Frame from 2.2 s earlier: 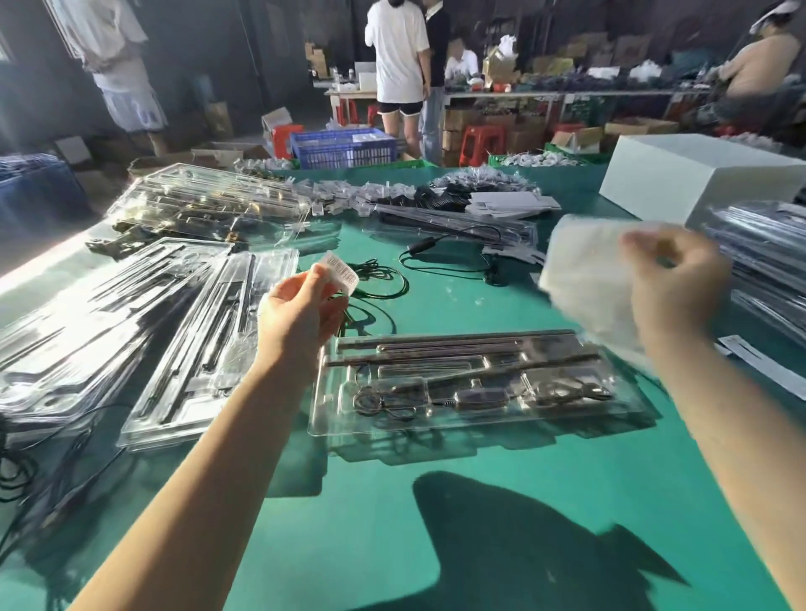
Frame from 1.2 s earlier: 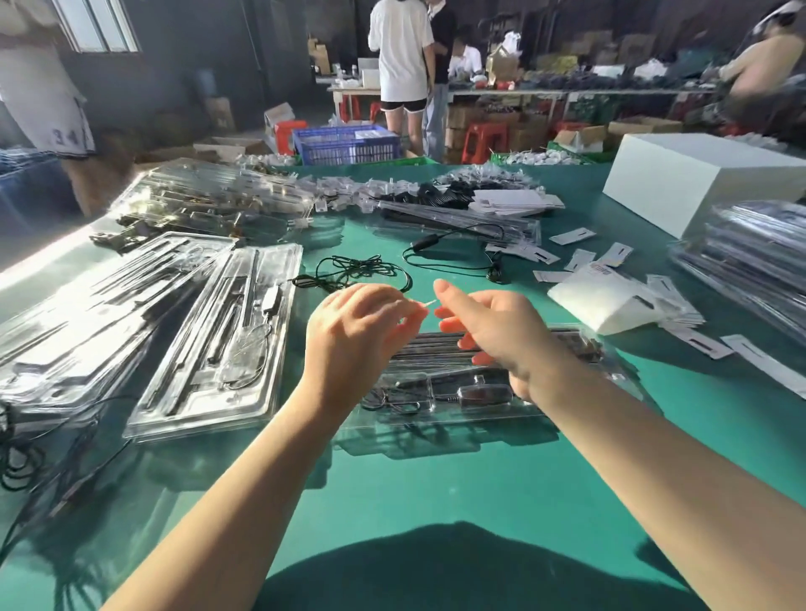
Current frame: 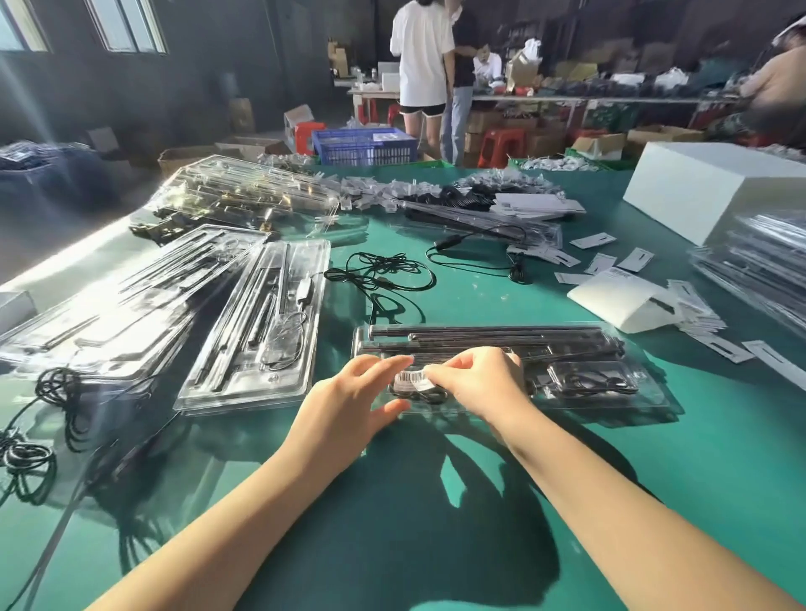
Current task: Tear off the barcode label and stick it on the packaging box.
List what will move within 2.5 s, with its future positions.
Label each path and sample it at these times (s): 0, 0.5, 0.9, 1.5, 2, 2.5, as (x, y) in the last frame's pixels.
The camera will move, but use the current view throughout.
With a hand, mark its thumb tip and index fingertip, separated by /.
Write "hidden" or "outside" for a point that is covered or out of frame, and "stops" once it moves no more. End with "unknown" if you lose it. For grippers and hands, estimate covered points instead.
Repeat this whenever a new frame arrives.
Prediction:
clear plastic packaging box: (506, 368) (506, 368) (498, 367) (513, 370) (453, 334) (449, 350)
left hand: (405, 410)/(405, 369) (398, 409)/(396, 395) (393, 416)/(424, 391) (390, 396)/(418, 358) (394, 354)/(424, 362) (433, 392)/(433, 381)
right hand: (426, 365)/(438, 383) (411, 402)/(404, 367) (595, 374)/(627, 363) (641, 364)/(624, 369) (513, 382)/(473, 352) (488, 440)/(485, 393)

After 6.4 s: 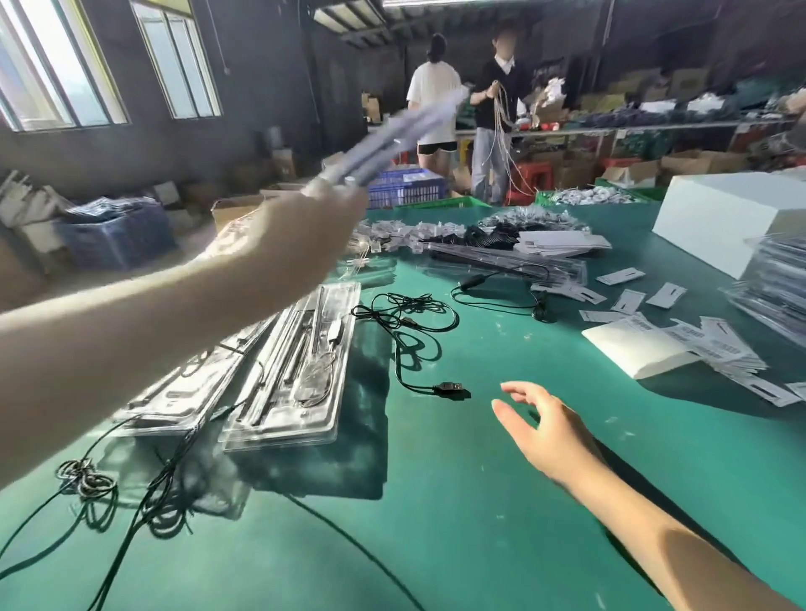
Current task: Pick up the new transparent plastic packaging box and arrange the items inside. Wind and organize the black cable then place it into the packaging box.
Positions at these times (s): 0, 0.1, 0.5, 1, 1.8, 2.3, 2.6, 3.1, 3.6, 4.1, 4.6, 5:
clear plastic packaging box: hidden (450, 233) (586, 354) (502, 282) (467, 334) (468, 366) (470, 376) (467, 370) stops
black cable: hidden (167, 502) (429, 489) (565, 434) (565, 392) (619, 368) (569, 332) (536, 337) (532, 345) (526, 355) (515, 362) (584, 378)
right hand: (489, 406)/(492, 394) (487, 354)/(474, 358) (552, 378)/(537, 379) (565, 364)/(516, 382) (538, 385)/(534, 395) (600, 374)/(601, 367) (568, 345)/(557, 306) (594, 323)/(590, 324) (610, 346)/(596, 339) (548, 380)/(539, 363) (589, 377)/(597, 373) (599, 363)/(611, 358)

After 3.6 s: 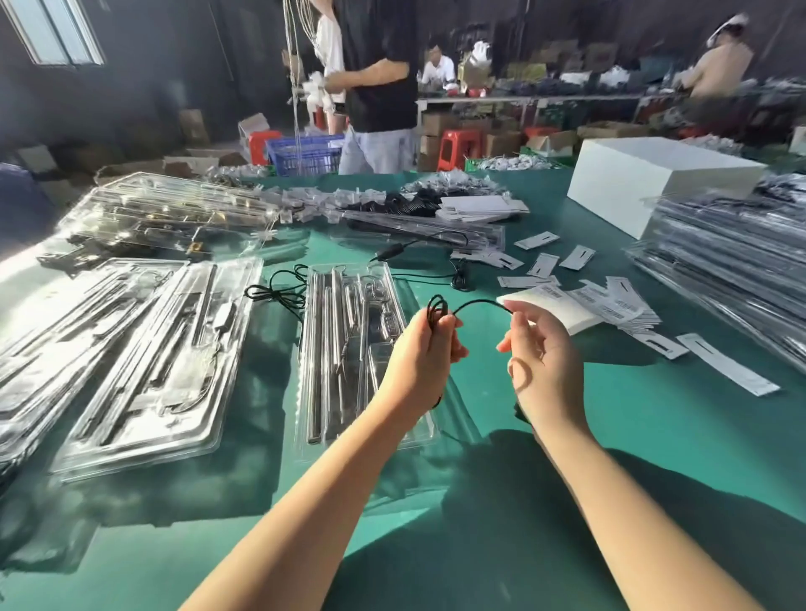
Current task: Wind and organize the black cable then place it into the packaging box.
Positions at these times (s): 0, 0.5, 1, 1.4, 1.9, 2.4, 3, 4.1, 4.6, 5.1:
black cable: (440, 317) (433, 329) (422, 337) (492, 349) (437, 327) (456, 327) (507, 323) (460, 387) (448, 354) (454, 359)
left hand: (442, 315)/(458, 329) (455, 316)/(466, 326) (421, 308)/(432, 328) (518, 369)/(492, 371) (441, 310)/(453, 329) (464, 313)/(479, 332) (475, 374)/(467, 348) (462, 390)/(466, 375) (439, 366)/(427, 370) (436, 436)/(397, 403)
right hand: (518, 314)/(504, 306) (457, 354)/(447, 337) (497, 348)/(505, 343) (504, 333)/(517, 326) (455, 359)/(453, 329) (462, 346)/(466, 327) (507, 330)/(485, 330) (444, 367)/(455, 401) (421, 356)/(431, 349) (438, 357)/(441, 357)

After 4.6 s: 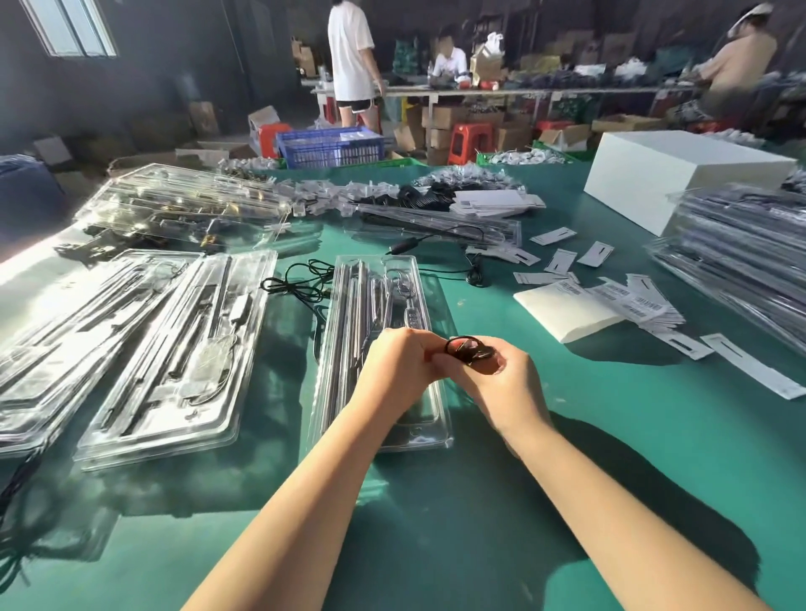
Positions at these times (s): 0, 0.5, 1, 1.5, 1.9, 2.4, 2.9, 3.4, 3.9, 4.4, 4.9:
black cable: (466, 350) (471, 356) (459, 365) (417, 402) (414, 393) (415, 383) (410, 375) (407, 377) (408, 379) stops
left hand: (456, 363)/(444, 366) (454, 433)/(414, 400) (409, 408)/(392, 411) (387, 397)/(378, 403) (379, 390)/(366, 407) (375, 390)/(369, 398) (384, 398)/(375, 406) (385, 403)/(375, 413) (411, 427)/(402, 405) (410, 434)/(410, 403) (406, 438)/(411, 401)
right hand: (438, 352)/(448, 345) (455, 353)/(458, 354) (439, 365)/(450, 353) (417, 386)/(412, 374) (395, 416)/(400, 361) (395, 403)/(409, 359) (391, 388)/(389, 350) (384, 392)/(389, 350) (396, 413)/(398, 351) (408, 404)/(413, 346) (447, 395)/(441, 372)

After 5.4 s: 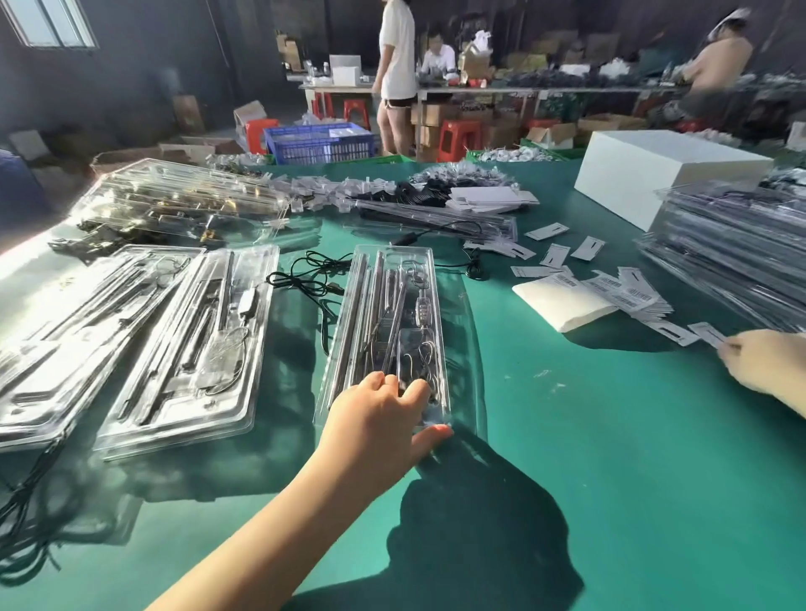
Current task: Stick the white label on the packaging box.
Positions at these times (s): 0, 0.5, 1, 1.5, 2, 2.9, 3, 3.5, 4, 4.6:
white printed product label: (712, 336) (724, 297) (505, 380) (489, 392) (462, 404) (455, 362) (452, 358) (434, 350) (422, 354) (411, 358)
left hand: (455, 428)/(413, 409) (446, 439)/(406, 410) (427, 445)/(400, 430) (419, 410)/(425, 409) (412, 383)/(403, 401) (419, 377)/(400, 403) (414, 385)/(398, 408) (427, 385)/(401, 406) (414, 388)/(399, 406) (444, 424)/(421, 381)
right hand: (731, 353)/(736, 352) (735, 310)/(740, 318) (509, 381)/(506, 374) (490, 398)/(492, 387) (458, 408)/(454, 392) (457, 370)/(441, 366) (454, 368)/(437, 362) (445, 363)/(429, 359) (439, 350)/(418, 348) (431, 368)/(436, 353)

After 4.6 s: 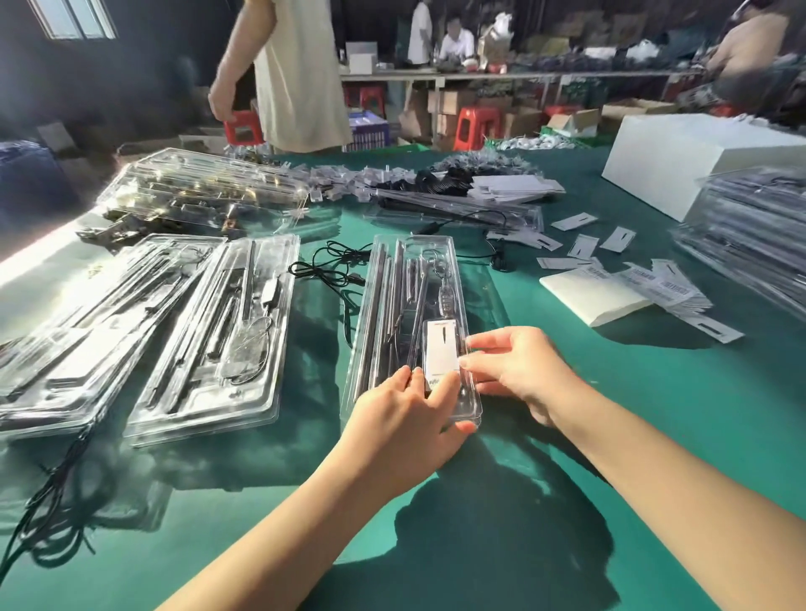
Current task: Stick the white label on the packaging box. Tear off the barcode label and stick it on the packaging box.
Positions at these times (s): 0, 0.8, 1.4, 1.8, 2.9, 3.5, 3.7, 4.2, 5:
clear plastic packaging box: (412, 328) (440, 315) (450, 293) (387, 273) (455, 243) (465, 376) (477, 377) stops
white label backing sheet: (592, 295) (592, 295) (592, 295) (592, 295) (592, 295) (592, 295) (592, 295) (529, 317) (542, 351)
black cable: hidden (474, 363) (500, 344) (468, 319) hidden (568, 382) (569, 386) (569, 386) hidden
white printed product label: (442, 353) (475, 341) (503, 327) (467, 299) (545, 254) hidden hidden hidden hidden
left hand: (471, 421)/(447, 376) (422, 362)/(376, 306) (472, 342)/(456, 333) (454, 321)/(426, 318) (495, 351)/(493, 352) (518, 399)/(513, 356) (511, 394)/(512, 352) (492, 348)/(469, 317) (503, 356)/(500, 335)
right hand: (457, 363)/(461, 347) (487, 317)/(470, 337) (521, 323)/(508, 331) (503, 347)/(506, 341) (539, 244)/(523, 210) (573, 382)/(555, 364) (612, 275)/(620, 311) (548, 300)/(548, 305) (510, 362)/(500, 367)

